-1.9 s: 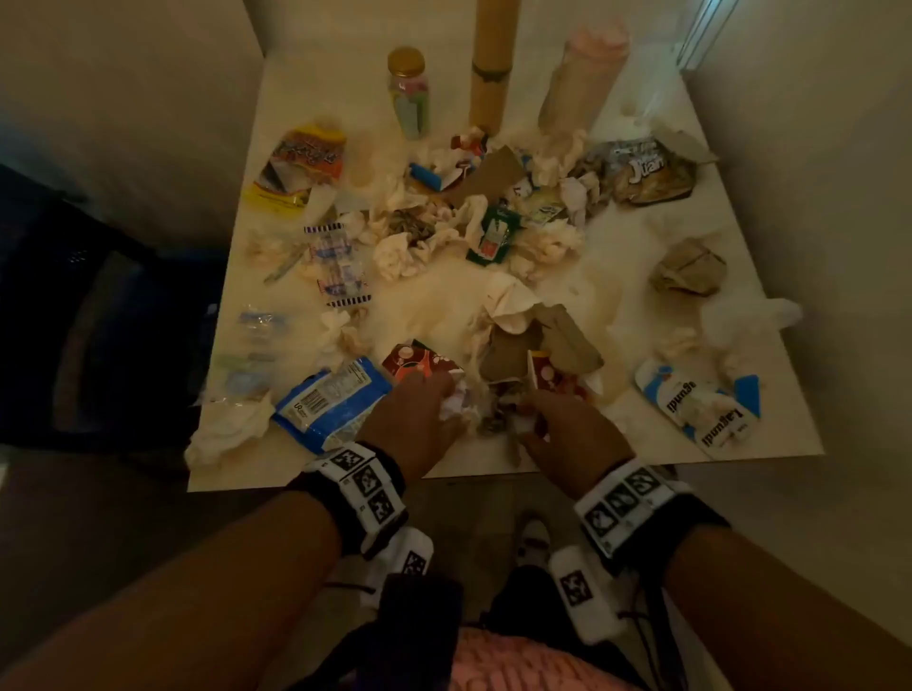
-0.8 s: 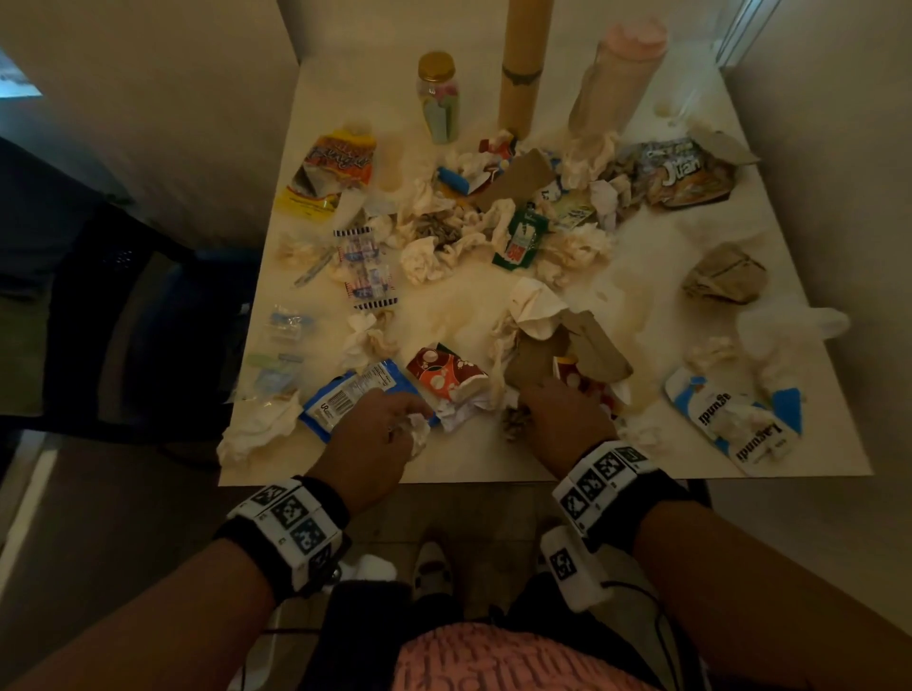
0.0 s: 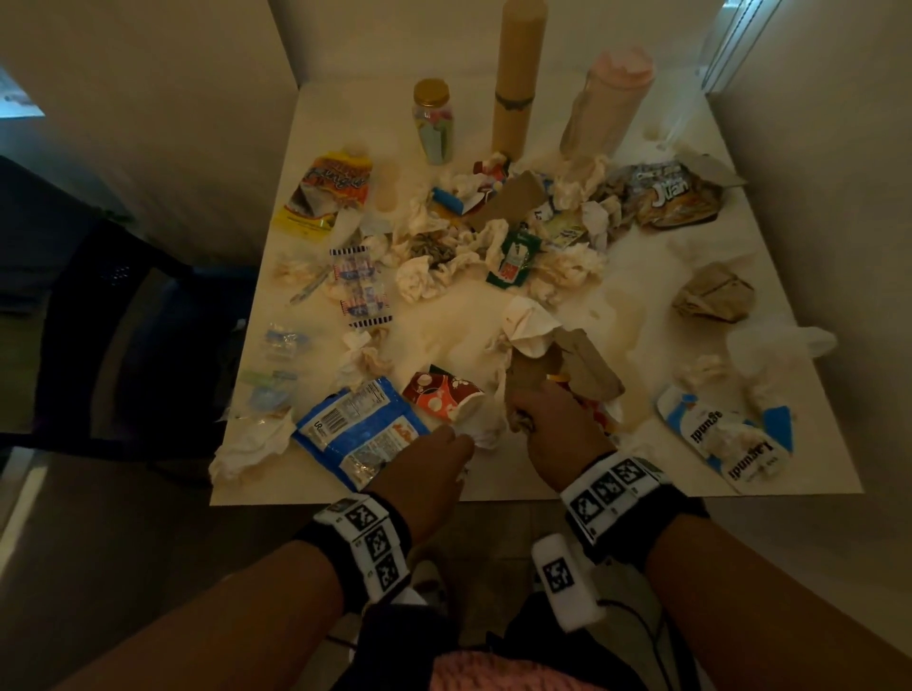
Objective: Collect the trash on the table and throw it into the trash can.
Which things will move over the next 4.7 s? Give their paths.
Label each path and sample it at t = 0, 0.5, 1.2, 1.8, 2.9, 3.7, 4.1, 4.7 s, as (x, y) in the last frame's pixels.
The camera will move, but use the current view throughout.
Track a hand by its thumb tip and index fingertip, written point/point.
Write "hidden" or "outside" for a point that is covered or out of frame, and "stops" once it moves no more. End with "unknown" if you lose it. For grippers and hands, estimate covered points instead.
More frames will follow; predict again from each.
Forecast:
crumpled white paper: (477, 425) (475, 434) (473, 437) (472, 447) (494, 459) (607, 454) (586, 460) (515, 458)
brownish crumpled wad: (524, 420) (503, 390) (494, 392) (537, 381) (620, 414) (673, 467) (640, 478) (650, 460)
torn white carton piece: hidden hidden hidden (578, 477) (578, 477) (619, 480) (608, 472) (542, 481)
left hand: (464, 468)/(470, 456) (467, 478)/(462, 457) (461, 481)/(458, 464) (462, 472)/(456, 457) (480, 463)/(482, 429) (612, 477)/(597, 423) (572, 461)/(563, 451) (520, 459)/(513, 461)
right hand: (540, 428)/(516, 425) (518, 404)/(495, 359) (499, 391)/(495, 382) (519, 382)/(512, 372) (566, 417)/(596, 411) (634, 479)/(650, 449) (628, 476)/(641, 479) (639, 466)/(641, 455)

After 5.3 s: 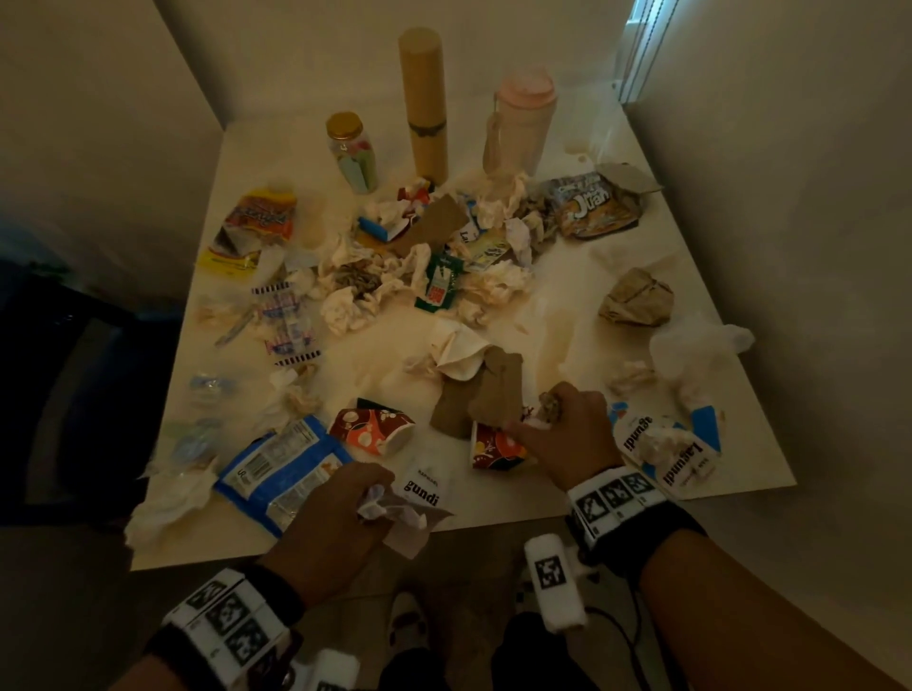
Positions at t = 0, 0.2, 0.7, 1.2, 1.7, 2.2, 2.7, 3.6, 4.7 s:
flattened red paper cup: (497, 446) (496, 449) (512, 474) (628, 523) (636, 470) (654, 447) (481, 430) outside hidden
crumpled white paper: (388, 507) (389, 489) (436, 411) (498, 399) (488, 399) (487, 424) (341, 481) outside hidden
brownish crumpled wad: (547, 409) (532, 419) (546, 440) (665, 496) (672, 451) (697, 434) (530, 391) (145, 685) hidden
torn white carton piece: (420, 496) (436, 476) (469, 405) (517, 400) (514, 401) (521, 423) (384, 484) outside hidden
torn brown cardboard piece: (496, 388) (496, 388) (496, 388) (502, 368) (502, 373) (497, 390) (359, 426) outside hidden
left hand: (401, 505)/(395, 492) (401, 486)/(392, 494) (451, 408)/(444, 396) (514, 408)/(470, 383) (495, 417)/(459, 395) (508, 436)/(489, 434) (361, 481)/(348, 465) outside outside
right hand: (506, 427)/(543, 411) (504, 435)/(537, 420) (522, 465)/(546, 443) (645, 514)/(637, 477) (647, 458)/(660, 437) (671, 440)/(681, 429) (492, 425)/(484, 382) outside outside

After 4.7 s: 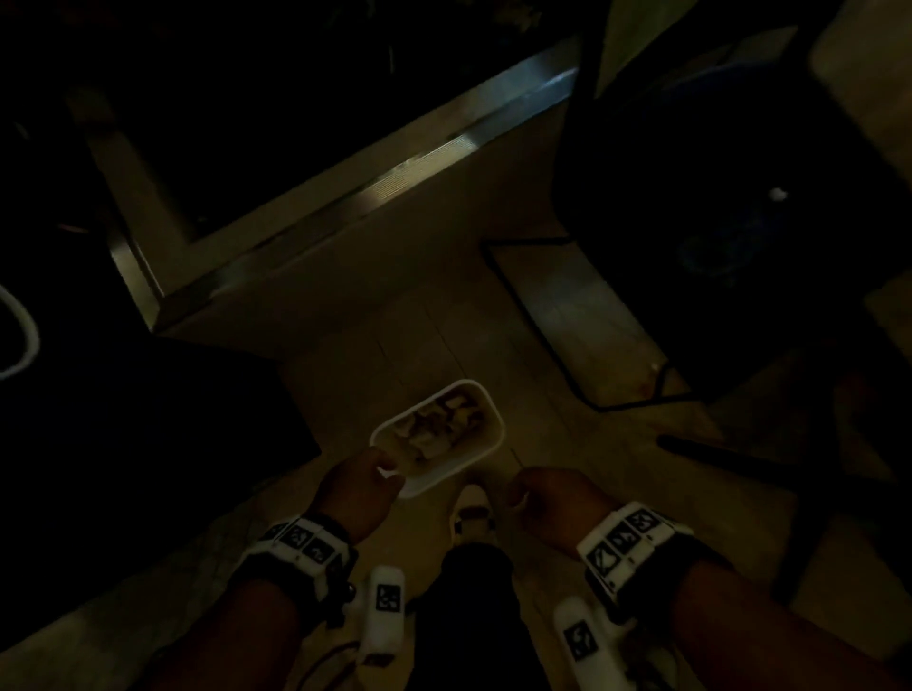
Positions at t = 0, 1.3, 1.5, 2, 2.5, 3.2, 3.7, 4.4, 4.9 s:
left hand: (403, 476)/(399, 471) outside outside outside outside outside outside outside outside
right hand: (517, 505)/(501, 481) outside outside outside outside outside outside outside outside

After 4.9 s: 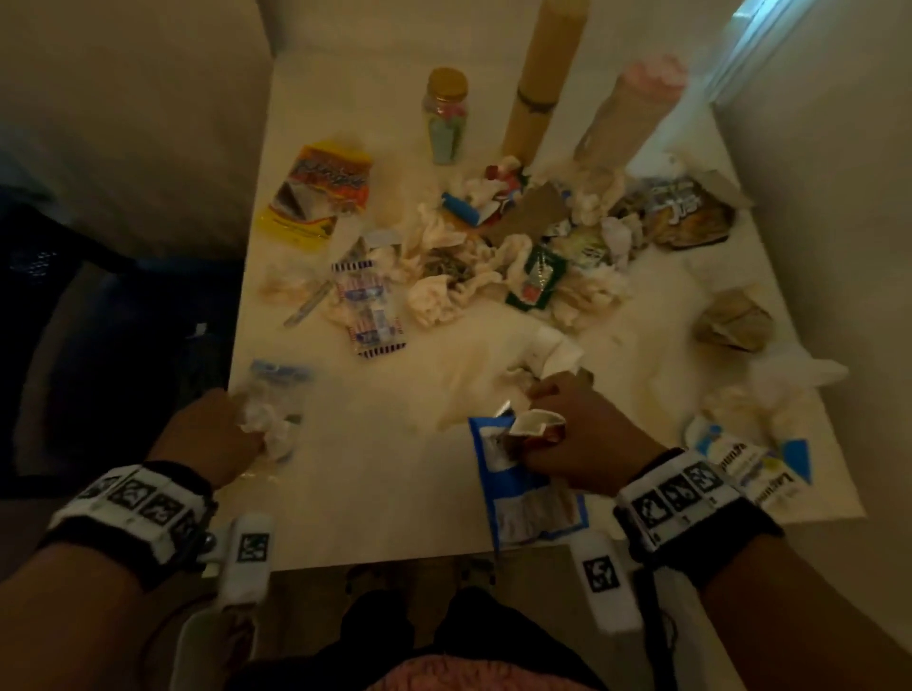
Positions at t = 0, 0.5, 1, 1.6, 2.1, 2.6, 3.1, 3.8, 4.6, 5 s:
blue snack wrapper: (524, 484) (541, 390) (555, 380) (543, 383) (564, 390) (644, 424) (713, 458) (760, 463) (751, 446) (493, 533)
crushed red paper cup: (536, 429) (553, 345) (554, 348) (541, 356) (558, 358) (643, 384) (707, 424) (740, 430) (724, 412) (492, 450)
crushed white paper cup: (551, 353) hidden hidden (515, 335) (536, 337) (605, 360) (661, 390) (692, 396) (674, 377) (439, 421)
white tissue: (268, 425) (253, 415) (253, 415) (253, 416) (247, 419) (450, 344) (533, 345) (568, 380) (572, 347) (332, 472)
clear plastic wrapper with blue print: (278, 392) (270, 398) (266, 396) (264, 395) (264, 400) (481, 348) (542, 348) (582, 406) (582, 372) (384, 469)
left hand: (275, 434)/(255, 434) (253, 432)/(228, 441) (242, 434)/(216, 437) (243, 434)/(215, 435) (240, 439)/(221, 441) (449, 362)/(447, 332) (512, 345)/(499, 335) (571, 421)/(524, 371) (562, 364)/(542, 351) (358, 487)/(350, 488)
right hand: (518, 454)/(530, 447) (540, 365)/(565, 362) (544, 360)/(560, 353) (542, 365)/(532, 334) (557, 372)/(564, 345) (624, 406)/(622, 379) (686, 452)/(691, 408) (722, 454)/(732, 426) (704, 450)/(706, 410) (479, 483)/(480, 453)

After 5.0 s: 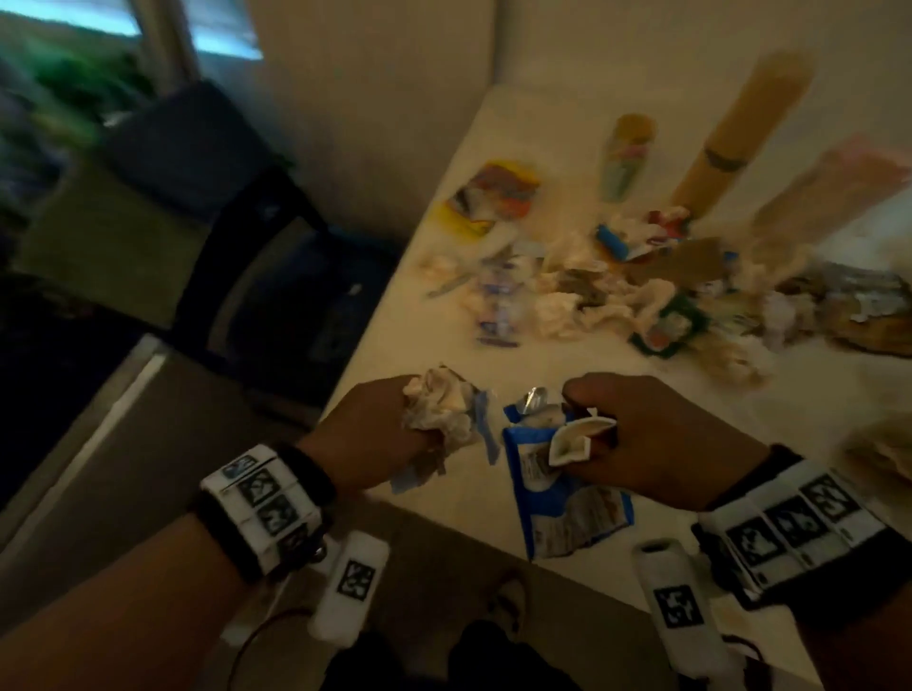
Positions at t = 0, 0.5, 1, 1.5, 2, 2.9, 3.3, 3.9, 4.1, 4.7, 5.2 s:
blue snack wrapper: (564, 487) (115, 584) (196, 578) (175, 576) (151, 575) hidden hidden hidden hidden hidden hidden
crushed red paper cup: (581, 440) (176, 553) (237, 562) hidden hidden hidden hidden hidden hidden hidden hidden
crushed white paper cup: (539, 403) (170, 536) (229, 554) (251, 554) hidden hidden hidden hidden hidden hidden hidden
white tissue: (439, 403) (132, 603) (227, 586) hidden hidden hidden hidden hidden hidden hidden hidden
clear plastic wrapper with blue print: (477, 425) (162, 602) hidden hidden hidden hidden hidden hidden hidden hidden hidden
clear wrapper with striped ends: (497, 306) (497, 306) (497, 306) (497, 306) (497, 306) (497, 306) (509, 302) (479, 296) (520, 273) (502, 319) (540, 292)
crumpled tissue ball: (557, 313) (557, 313) (557, 313) (557, 313) (557, 313) (557, 313) (570, 309) (550, 347) (544, 360) (586, 334) (605, 319)
left hand: (452, 427)/(445, 428) (139, 607)/(150, 591) (225, 599)/(216, 582) (245, 605)/(244, 590) (161, 687)/outside (484, 313)/(471, 311) (503, 301)/(477, 319) (450, 304)/(459, 305) (505, 286)/(496, 287) (476, 319)/(481, 313) (513, 289)/(516, 288)
right hand: (558, 466)/(569, 436) (179, 556)/(166, 546) (235, 566)/(226, 556) (270, 582)/(270, 574) (229, 579)/(237, 577) (608, 421)/(599, 422) (587, 322)/(588, 308) (553, 328)/(553, 323) (541, 352)/(546, 345) (586, 337)/(597, 325) (590, 309)/(596, 287)

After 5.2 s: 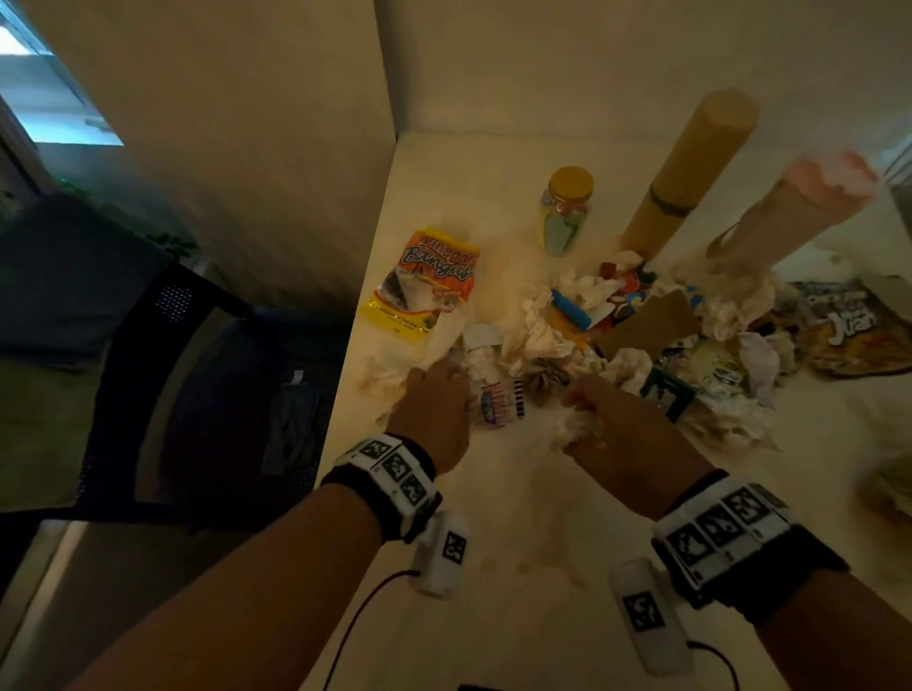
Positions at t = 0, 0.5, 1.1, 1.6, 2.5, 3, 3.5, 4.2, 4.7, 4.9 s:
clear wrapper with striped ends: (496, 400) (416, 440) (408, 397) (424, 389) (428, 329) (409, 352) (432, 464) (297, 399) (439, 367) (435, 379)
yellow and orange snack packet: (423, 282) (423, 282) (423, 282) (423, 282) (423, 282) (417, 297) (413, 318) (402, 370) (417, 380) (410, 383)
crumpled tissue ball: (576, 429) (484, 404) (464, 421) (501, 383) (478, 401) (467, 410) (472, 405) (393, 417) (480, 432) (526, 404)
small stained tissue scrap: (383, 373) (383, 373) (391, 374) (396, 403) hidden hidden hidden hidden hidden hidden
thin clear wrapper strip: (417, 405) (417, 405) (417, 405) (417, 405) (417, 405) (417, 405) (434, 456) (301, 360) hidden hidden
left hand: (465, 406)/(467, 401) (389, 449)/(383, 449) (381, 395)/(382, 390) (402, 414)/(399, 386) (419, 357)/(414, 344) (403, 378)/(384, 386) (421, 472)/(417, 452) (299, 421)/(292, 427) (433, 390)/(420, 335) (426, 399)/(416, 365)
right hand: (559, 436)/(559, 406) (484, 410)/(473, 403) (471, 424)/(450, 412) (489, 395)/(485, 384) (471, 415)/(455, 367) (468, 412)/(465, 396) (463, 407)/(473, 399) (396, 395)/(380, 363) (472, 422)/(459, 388) (528, 407)/(529, 359)

